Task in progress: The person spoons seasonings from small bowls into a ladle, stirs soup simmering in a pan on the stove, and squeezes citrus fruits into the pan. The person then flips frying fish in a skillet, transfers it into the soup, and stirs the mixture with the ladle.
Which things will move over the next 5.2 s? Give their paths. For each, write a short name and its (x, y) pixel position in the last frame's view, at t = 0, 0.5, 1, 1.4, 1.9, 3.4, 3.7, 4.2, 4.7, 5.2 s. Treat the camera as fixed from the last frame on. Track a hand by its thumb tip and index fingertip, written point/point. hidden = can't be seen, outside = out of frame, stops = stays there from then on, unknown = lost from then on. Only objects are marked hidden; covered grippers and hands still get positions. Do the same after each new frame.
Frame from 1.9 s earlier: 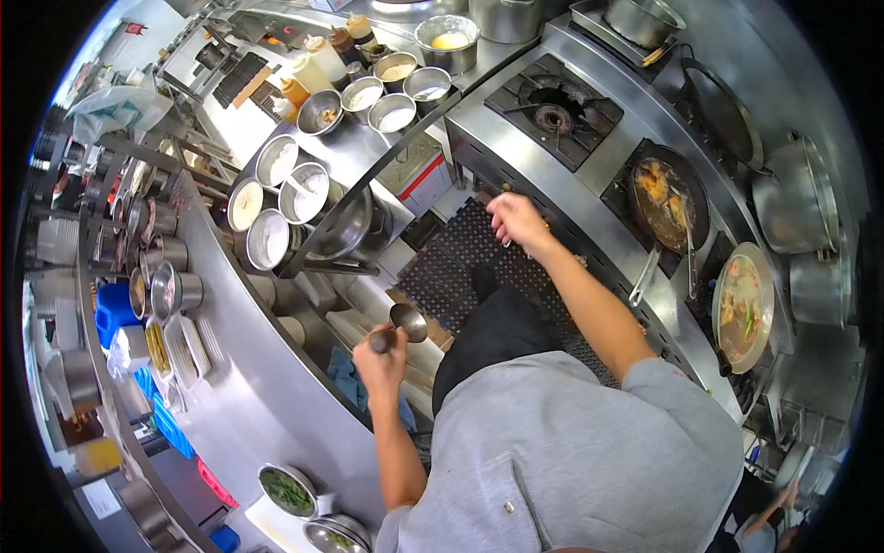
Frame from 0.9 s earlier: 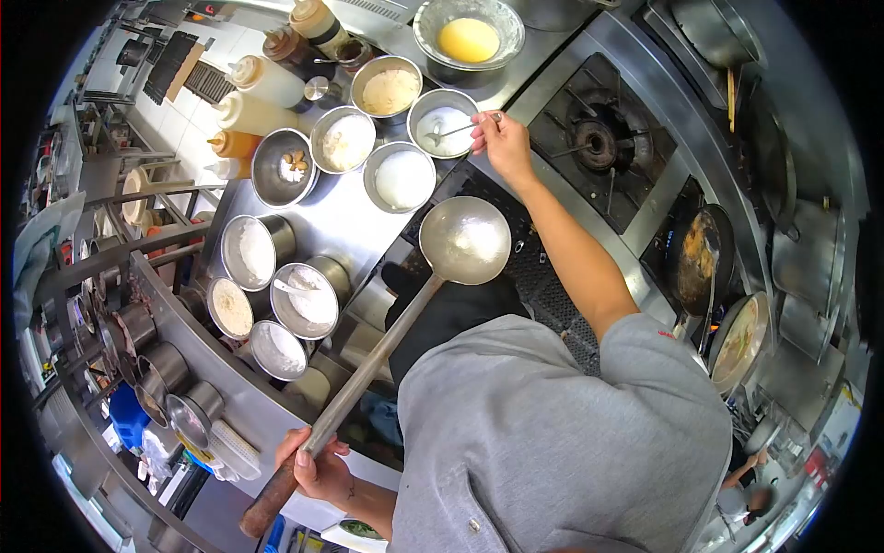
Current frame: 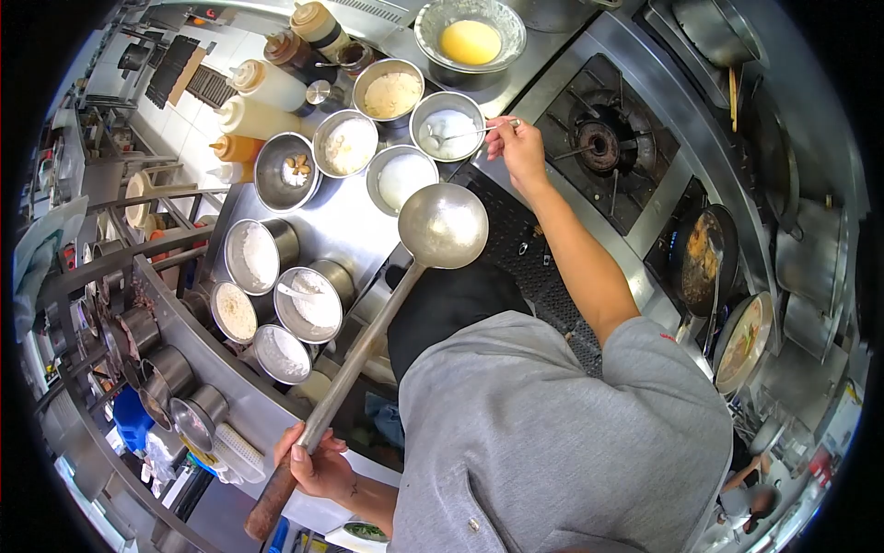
long steel ladle with wooden handle: (387, 315) (383, 303) (387, 315) (383, 310) (379, 327) (343, 322) (338, 320) (325, 290) (377, 267) (709, 410)
small metal seasoning spoon: (467, 134) (487, 142) (468, 131) (478, 123) (428, 93) (408, 103) (416, 99) (419, 99) (407, 107) hidden
left hand: (288, 450)/(287, 424) (286, 441)/(284, 413) (296, 456)/(291, 429) (303, 455)/(296, 427) (302, 466)/(294, 440) (285, 469)/(282, 445) (281, 463)/(278, 439) (262, 429)/(262, 403) (266, 398)/(267, 365) (653, 445)/(668, 397)
right hand: (497, 122)/(486, 126) (545, 122)/(530, 127) (489, 114)/(482, 121) (524, 101)/(513, 107) (460, 87)/(451, 87) (427, 83)/(420, 90) (449, 80)/(441, 83) (474, 71)/(460, 75) (499, 222)/(500, 227) (670, 428)/(667, 408)

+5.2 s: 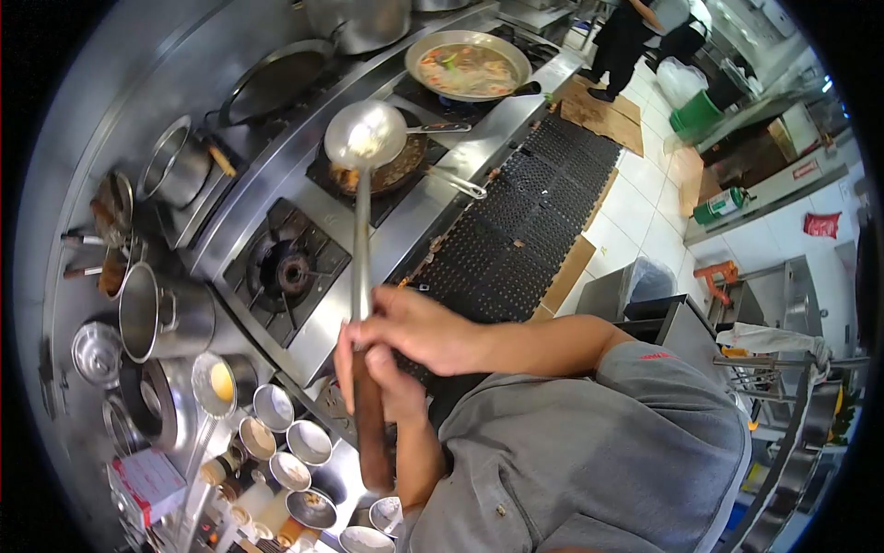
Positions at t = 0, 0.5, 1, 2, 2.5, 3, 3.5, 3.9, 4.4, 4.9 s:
long steel ladle with wooden handle: (362, 249) (532, 64) (499, 73) (527, 62) (527, 67) (537, 56) (517, 65) (525, 71) (538, 55) (536, 57)
left hand: (372, 346)/(340, 324) (444, 294)/(438, 292) (451, 316)/(459, 321) unknown
right hand: (353, 330)/(350, 324) (547, 78)/(549, 83) (511, 69)/(511, 72) (553, 69)/(558, 74) (564, 61)/(564, 67) (575, 62)/(577, 65) (561, 80)/(555, 75) (560, 66)/(555, 72) (574, 61)/(573, 64) (583, 78)/(576, 75)

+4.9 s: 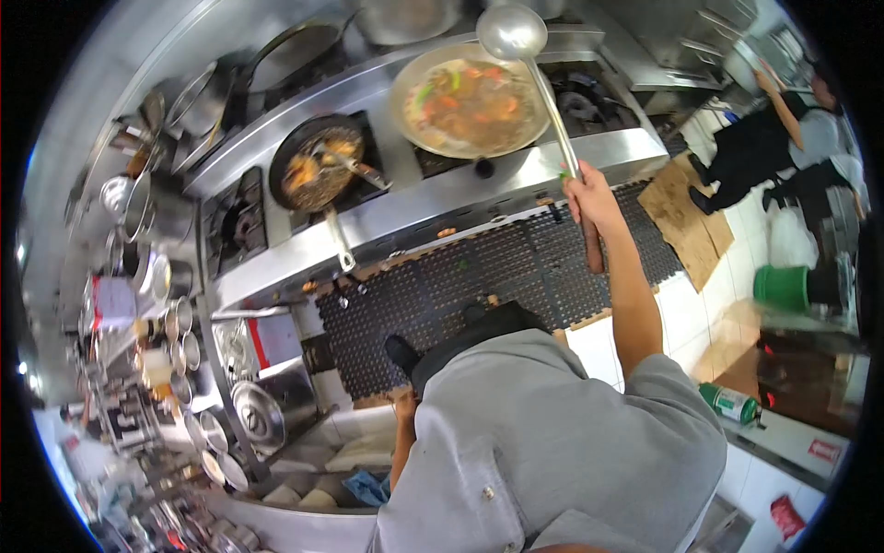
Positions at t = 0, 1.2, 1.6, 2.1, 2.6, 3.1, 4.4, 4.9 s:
long steel ladle with wooden handle: (555, 118) (573, 112) (573, 112) (572, 104) stops
left hand: (412, 386)/(416, 395) (397, 383)/(400, 395) (405, 395)/(401, 405) (423, 345)/(420, 349) (428, 401)/(430, 395) (428, 406)/(430, 400) outside outside
right hand: (572, 181)/(567, 171) (586, 136)/(589, 137) (593, 156)/(595, 143) (548, 337)/(546, 334) (468, 310)/(466, 307) (496, 303)/(497, 301) (408, 401)/(399, 398) (343, 515)/(334, 515)

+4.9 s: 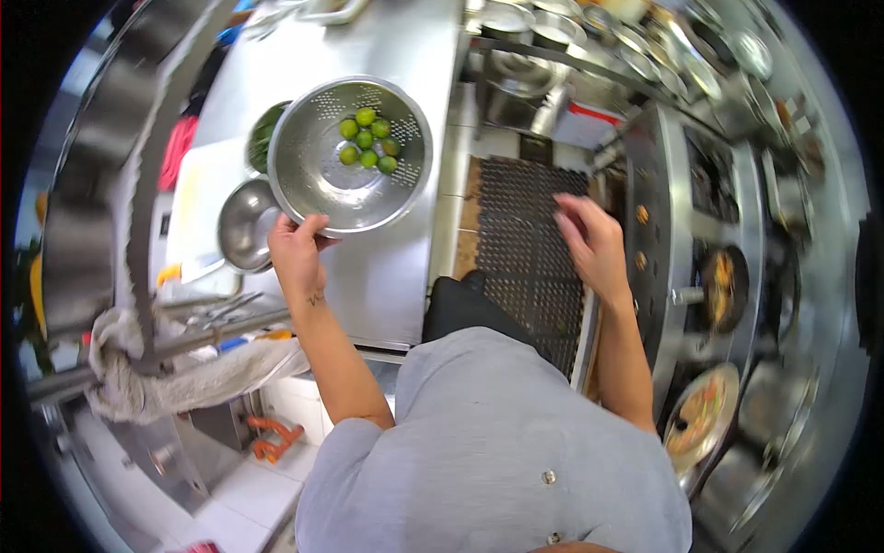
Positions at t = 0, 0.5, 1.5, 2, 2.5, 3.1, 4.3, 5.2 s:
perforated steel colander: (349, 155) (682, 354) (730, 444) stops
bunch of small green citrus fruits: (367, 141) (688, 359) (714, 441) (712, 448) (713, 453) (711, 449) (714, 444) (722, 439)
left hand: (319, 217)/(314, 207) (643, 364)/(650, 360) (720, 437)/(722, 436) (719, 442)/(721, 442) (719, 446)/(722, 445) (717, 442)/(720, 441) stops
right hand: (564, 222)/(562, 204) (671, 373)/(674, 371) (716, 437)/(719, 435) (722, 438)/(724, 433) (732, 435)/(727, 438) (715, 443)/(720, 435) (727, 431)/(721, 435) (712, 443)/(717, 436)

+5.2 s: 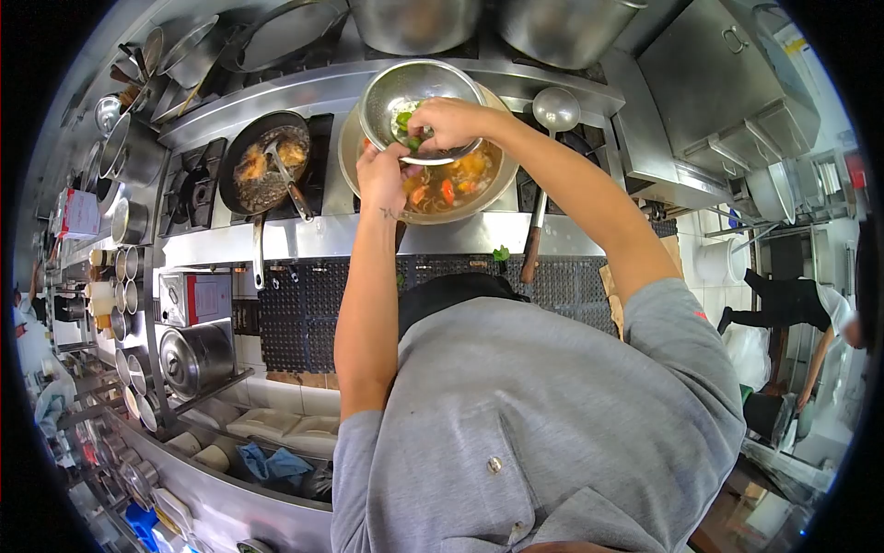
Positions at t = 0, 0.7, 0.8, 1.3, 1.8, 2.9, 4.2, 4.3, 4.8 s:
perforated steel colander: (421, 112) (420, 111) (417, 111) (410, 113) (409, 115) (423, 115) (461, 109) (461, 108) (428, 113)
bunch of small green citrus fruits: (410, 133) (401, 128) (401, 132) (403, 136) (403, 126) (422, 143) (468, 120) (461, 121) (433, 126)
left hand: (403, 146)/(401, 137) (401, 145)/(398, 135) (398, 148)/(396, 136) (394, 150)/(391, 142) (394, 151)/(392, 142) (403, 152)/(402, 144) (438, 135)/(446, 131) (428, 142)/(432, 137) (411, 151)/(408, 139)
right hand: (425, 146)/(414, 137) (400, 125)/(393, 120) (404, 127)/(398, 122) (400, 119)/(408, 120) (436, 134)/(419, 133) (391, 117)/(409, 120) (497, 116)/(495, 116) (480, 119)/(478, 110) (459, 118)/(445, 101)

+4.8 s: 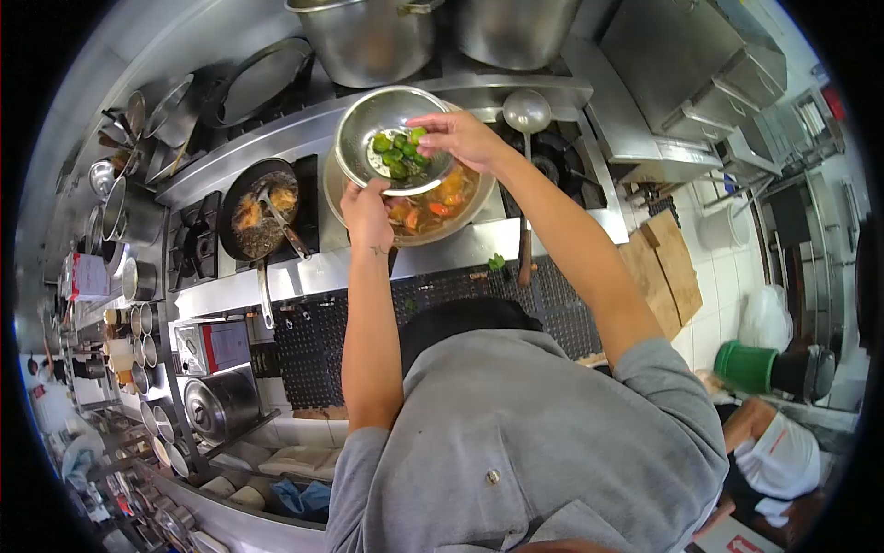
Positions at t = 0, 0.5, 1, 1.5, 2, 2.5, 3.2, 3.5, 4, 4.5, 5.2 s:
left hand: (384, 179)/(379, 168) (378, 177)/(376, 168) (380, 179)/(377, 170) (384, 182)/(380, 174) (378, 186)/(378, 177) (378, 175)/(377, 169) (379, 163)/(377, 155) (379, 167)/(377, 160) (376, 169)/(376, 162) (376, 165)/(377, 156) (378, 160)/(377, 153)
right hand: (423, 140)/(408, 127) (409, 137)/(404, 135) (397, 128)/(411, 124) (389, 128)/(398, 128) (380, 132)/(400, 125) (410, 160)/(405, 153) (402, 135)/(409, 130) (392, 124)/(408, 128) (408, 161)/(406, 148) (401, 135)/(398, 135) (384, 125)/(396, 128)

